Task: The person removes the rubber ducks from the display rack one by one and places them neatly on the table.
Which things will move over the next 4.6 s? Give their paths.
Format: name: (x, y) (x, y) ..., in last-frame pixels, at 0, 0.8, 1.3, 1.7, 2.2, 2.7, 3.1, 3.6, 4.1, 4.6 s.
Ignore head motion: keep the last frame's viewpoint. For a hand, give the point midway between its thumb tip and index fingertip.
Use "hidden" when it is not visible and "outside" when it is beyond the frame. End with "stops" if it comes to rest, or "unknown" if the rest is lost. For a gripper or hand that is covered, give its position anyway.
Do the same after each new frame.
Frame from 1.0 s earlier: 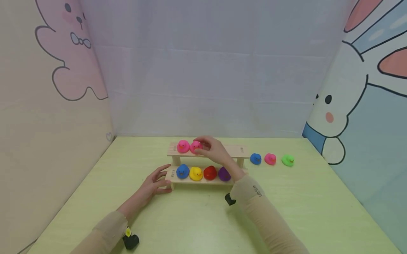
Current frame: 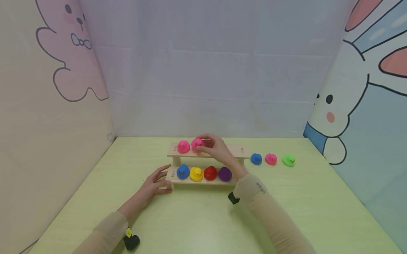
pink rubber duck: (198, 145) (214, 148) (226, 150) (237, 155) (254, 165) (261, 168) (261, 173) stops
right hand: (195, 144) (212, 147) (224, 150) (236, 155) (254, 165) (261, 167) (260, 172) stops

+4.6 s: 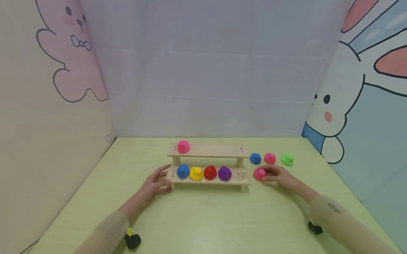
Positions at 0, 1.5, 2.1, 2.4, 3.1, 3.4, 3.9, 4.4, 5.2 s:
right hand: (260, 174) (255, 151) (226, 137) (205, 137) (179, 143) (178, 144) (178, 144) (179, 144) (182, 142)

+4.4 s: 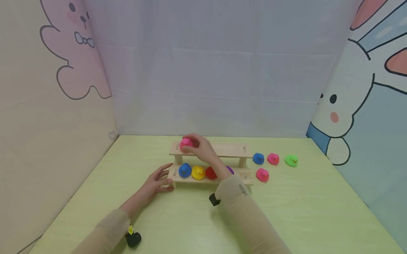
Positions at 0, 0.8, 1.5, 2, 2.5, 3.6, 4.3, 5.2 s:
pink rubber duck: (186, 145) (186, 144) (189, 143) (208, 142) (228, 141) (271, 159) (279, 169) (278, 175)
right hand: (181, 143) (184, 141) (188, 141) (206, 140) (227, 140) (269, 158) (278, 168) (278, 172)

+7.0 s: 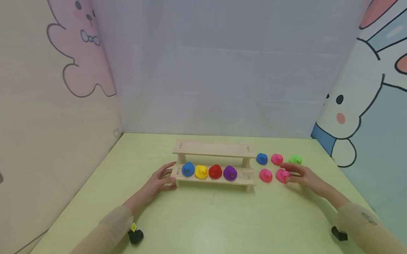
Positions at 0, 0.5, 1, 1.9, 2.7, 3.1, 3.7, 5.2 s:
purple rubber duck: (230, 173) (230, 173) (230, 173) (230, 173) (230, 173) (231, 174) (236, 177) (290, 166)
right hand: (282, 170) (276, 149) (251, 149) (228, 167) (228, 172) (228, 174) (235, 177) (288, 166)

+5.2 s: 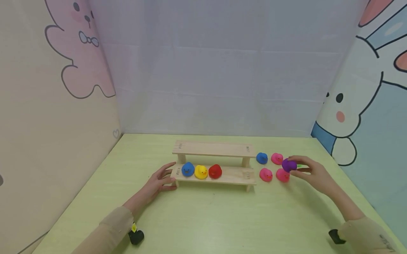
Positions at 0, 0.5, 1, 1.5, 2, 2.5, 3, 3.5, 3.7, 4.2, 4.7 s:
purple rubber duck: (289, 165) (298, 170) (302, 176) stops
right hand: (288, 166) (297, 170) (300, 176) stops

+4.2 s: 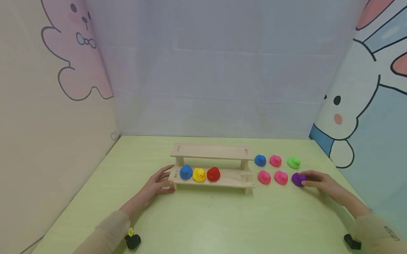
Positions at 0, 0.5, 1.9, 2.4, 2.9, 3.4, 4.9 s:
red rubber duck: (213, 174) (213, 174) (213, 174) (213, 174) (214, 175) (215, 174) (239, 176)
right hand: (299, 178) (300, 178) (222, 165) (208, 173) (208, 174) (211, 174) (237, 176)

